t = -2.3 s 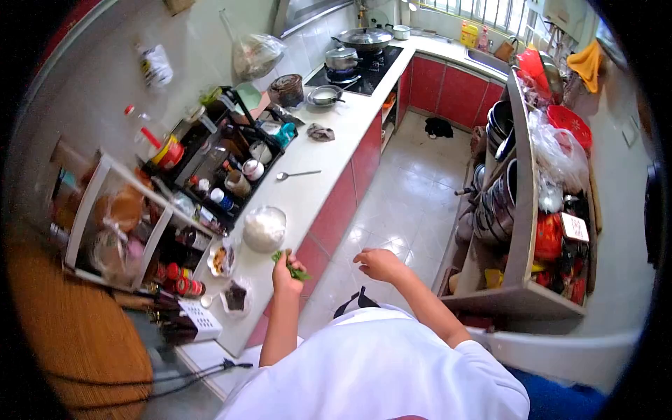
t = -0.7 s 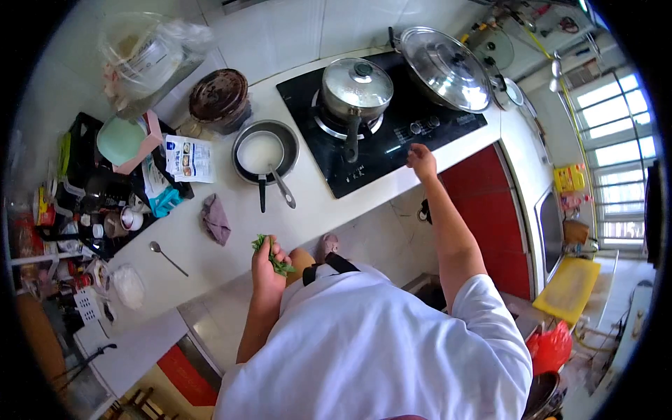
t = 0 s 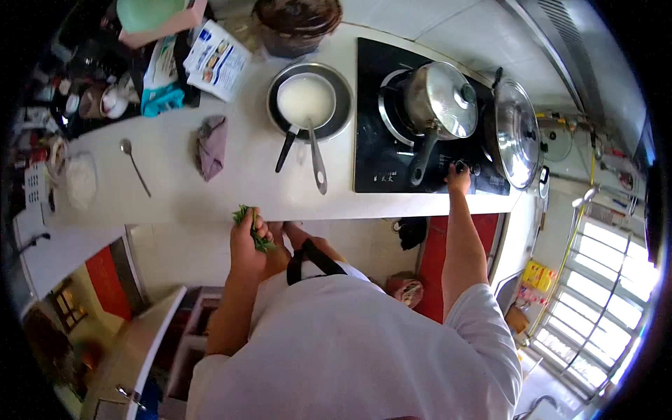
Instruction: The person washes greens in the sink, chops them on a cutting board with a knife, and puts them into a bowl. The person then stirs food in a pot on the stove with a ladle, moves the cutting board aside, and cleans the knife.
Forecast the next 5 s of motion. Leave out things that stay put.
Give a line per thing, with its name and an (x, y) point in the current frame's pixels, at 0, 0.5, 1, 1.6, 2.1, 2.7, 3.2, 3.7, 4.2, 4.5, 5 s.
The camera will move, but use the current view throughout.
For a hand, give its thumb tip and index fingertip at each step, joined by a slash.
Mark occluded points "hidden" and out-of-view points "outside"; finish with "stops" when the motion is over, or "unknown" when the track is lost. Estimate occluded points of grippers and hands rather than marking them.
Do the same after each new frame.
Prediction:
bunch of leafy greens: (253, 229) (253, 229) (240, 229) (243, 227) (237, 238) (293, 241) (443, 255) (495, 266) (520, 278) (515, 293) (506, 302)
left hand: (248, 209)/(256, 212) (247, 211)/(255, 214) (233, 214)/(241, 212) (237, 210)/(245, 210) (233, 220)/(241, 222) (301, 221)/(304, 226) (452, 248)/(451, 252) (500, 264)/(498, 267) (522, 281)/(519, 282) (517, 297)/(514, 297) (511, 298)/(509, 303)
right hand: (449, 163)/(460, 164) (451, 166)/(459, 164) (450, 167)/(461, 164) (423, 148)/(412, 146) (420, 154)/(419, 144) (444, 200)/(431, 183) (467, 289)/(466, 282) (477, 300)/(476, 295) (508, 297)/(507, 294) (517, 312)/(517, 311) (523, 310)/(526, 309)

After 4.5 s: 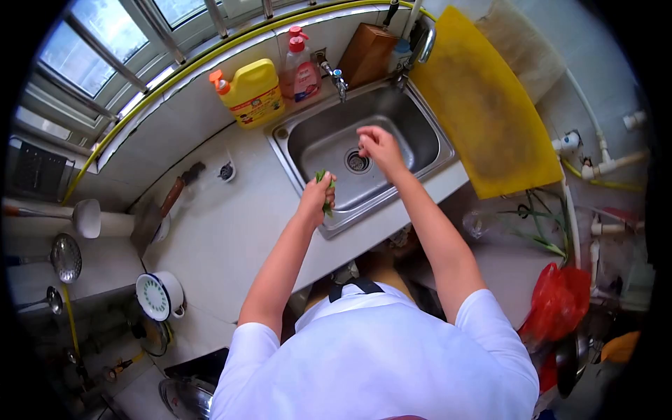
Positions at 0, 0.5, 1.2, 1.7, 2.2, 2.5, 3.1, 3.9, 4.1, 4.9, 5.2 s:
bunch of leafy greens: (324, 192) (346, 123) (351, 127) (349, 134) (346, 132) (349, 133) (349, 132) (348, 126) (350, 130) (360, 160) (355, 154)
left hand: (328, 172)/(333, 181) (332, 110)/(344, 109) (346, 110)/(350, 112) (336, 117)/(346, 119) (335, 122)/(346, 118) (338, 120)/(344, 120) (334, 121)/(349, 117) (341, 120)/(345, 118) (340, 122)/(345, 122) (359, 158)/(358, 158) (357, 165)/(358, 164)
right hand: (363, 138)/(358, 132) (345, 81)/(338, 67) (348, 78)/(337, 69) (351, 85)/(349, 74) (354, 79)/(353, 79) (356, 78)/(353, 79) (350, 125)/(352, 129) (346, 130)/(346, 129) (352, 134)/(350, 132) (391, 159)/(389, 154) (392, 158)/(389, 154)

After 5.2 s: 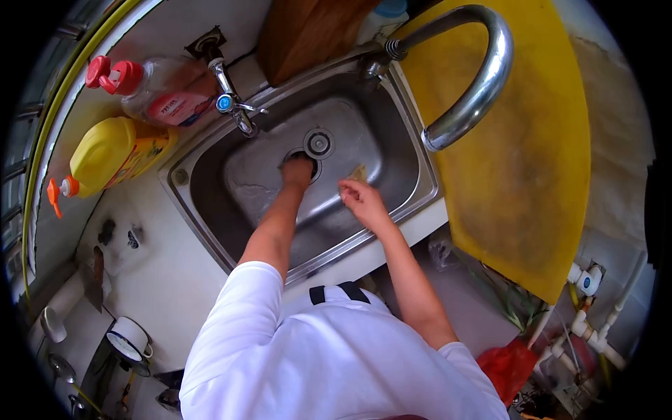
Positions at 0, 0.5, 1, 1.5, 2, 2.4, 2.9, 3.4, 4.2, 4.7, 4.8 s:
bunch of leafy greens: (296, 164) (280, 159) (289, 183) (297, 178) (324, 158) (334, 177) (336, 167) (332, 166) (335, 156) (332, 162) (333, 157)
left hand: (302, 170)/(303, 167) (276, 138)/(279, 138) (279, 156)/(285, 157) (277, 164)/(301, 145) (305, 145)/(334, 124) (330, 158)/(345, 156) (303, 143)/(343, 149) (316, 159)/(321, 147) (326, 140)/(327, 136) (332, 141)/(335, 146) (325, 136)/(326, 140)
right hand: (343, 195)/(341, 184) (334, 188)/(330, 178) (255, 151)/(256, 133) (361, 78)/(364, 66) (367, 104)/(353, 82) (368, 151)/(368, 135) (343, 173)/(344, 163) (346, 160)/(342, 150) (343, 150)/(337, 145) (334, 155)/(334, 160) (338, 150)/(335, 153)

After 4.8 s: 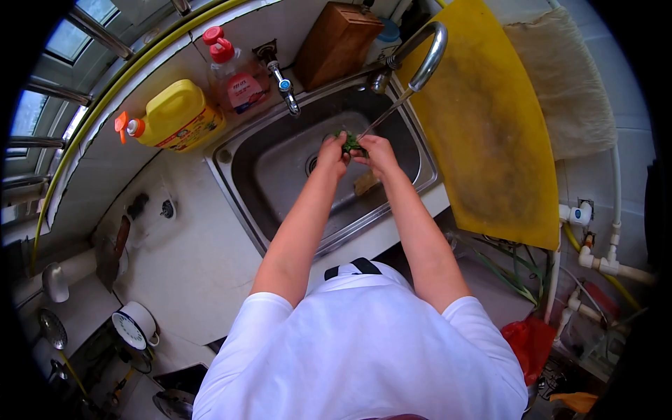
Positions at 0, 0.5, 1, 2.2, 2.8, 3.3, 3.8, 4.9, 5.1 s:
bunch of leafy greens: (352, 145) (347, 145) (348, 147) (354, 151) (352, 153) (349, 149) (347, 147) (308, 179) (291, 193)
left hand: (345, 130)/(346, 134) (340, 138)/(343, 135) (340, 140)/(348, 136) (344, 140)/(347, 143) (345, 141)/(346, 138) (346, 137)/(351, 135) (341, 134)/(348, 131) (310, 165)/(319, 181) (284, 164)/(297, 182)
right hand: (356, 138)/(353, 141) (360, 138)/(355, 141) (358, 138)/(357, 141) (366, 137)/(359, 143) (360, 142)/(355, 147) (357, 147)/(353, 151) (360, 140)/(353, 135) (378, 74)/(375, 71) (387, 86)/(390, 75)

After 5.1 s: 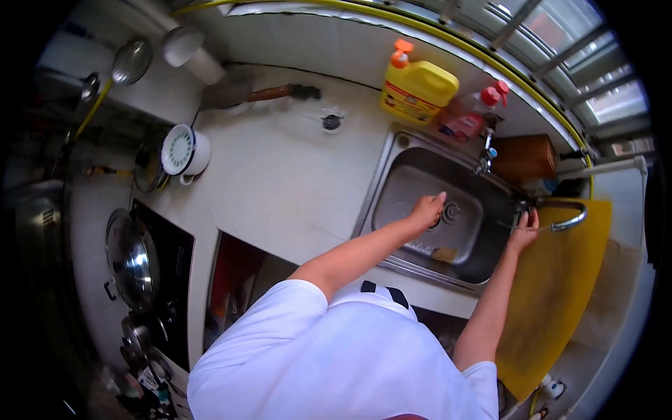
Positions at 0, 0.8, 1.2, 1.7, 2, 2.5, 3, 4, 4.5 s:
bunch of leafy greens: (421, 211) (346, 189) (302, 178) (256, 201) (256, 205) (267, 211) (316, 213) (331, 236) (344, 247)
yellow cutting board: (548, 289) (548, 289) (548, 289) (548, 289) (548, 289) (548, 289) (548, 289) (545, 300) (542, 329)
left hand: (443, 192)/(437, 210) (397, 211)/(390, 219) (308, 178)/(300, 172) (259, 206)/(258, 195) (242, 207)/(247, 197) (263, 211)/(268, 204) (317, 204)/(324, 202) (333, 227)/(336, 228) (350, 239)/(353, 240)
right hand: (526, 213)/(532, 208) (422, 229)/(423, 220) (313, 192)/(314, 186) (253, 210)/(256, 209) (263, 203)/(262, 199) (271, 213)/(277, 203) (327, 242)/(333, 217) (568, 276)/(576, 277) (568, 318)/(573, 320)

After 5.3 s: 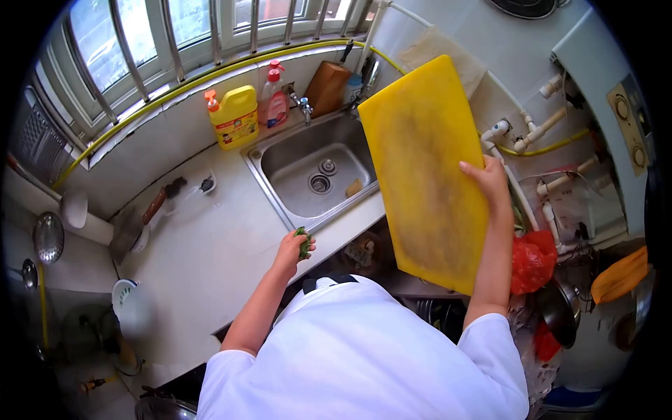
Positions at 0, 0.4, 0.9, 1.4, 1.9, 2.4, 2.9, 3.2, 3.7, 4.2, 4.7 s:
bunch of leafy greens: (303, 244) (299, 241) (280, 274) (293, 297) (296, 308) (298, 313) (283, 316) (237, 317) (235, 256) (239, 251) (242, 248)
yellow cutting board: (430, 176) (378, 177) (293, 191) (255, 213) (260, 233) (267, 243) (273, 247) stops
cleaver with wooden handle: (135, 223) (135, 223) (135, 223) (135, 223) (135, 223) (135, 223) (129, 234) (127, 233) (241, 211) (265, 216) (256, 242)
left hand: (304, 237)/(308, 234) (299, 239)/(302, 227) (277, 264)/(278, 257) (281, 291)/(281, 281) (286, 304)/(283, 295) (288, 306)/(285, 299) (285, 318)/(284, 310) (241, 318)/(234, 313) (245, 257)/(221, 247) (245, 257)/(226, 246) (244, 255)/(243, 252)
right hand: (463, 165)/(463, 160) (415, 177)/(415, 171) (312, 180)/(312, 171) (222, 198)/(214, 197) (214, 220)/(210, 218) (209, 222)/(199, 218) (151, 216)/(137, 218) (140, 216)/(131, 219) (276, 218)/(269, 210) (298, 228)/(296, 220) (291, 251)/(286, 242)

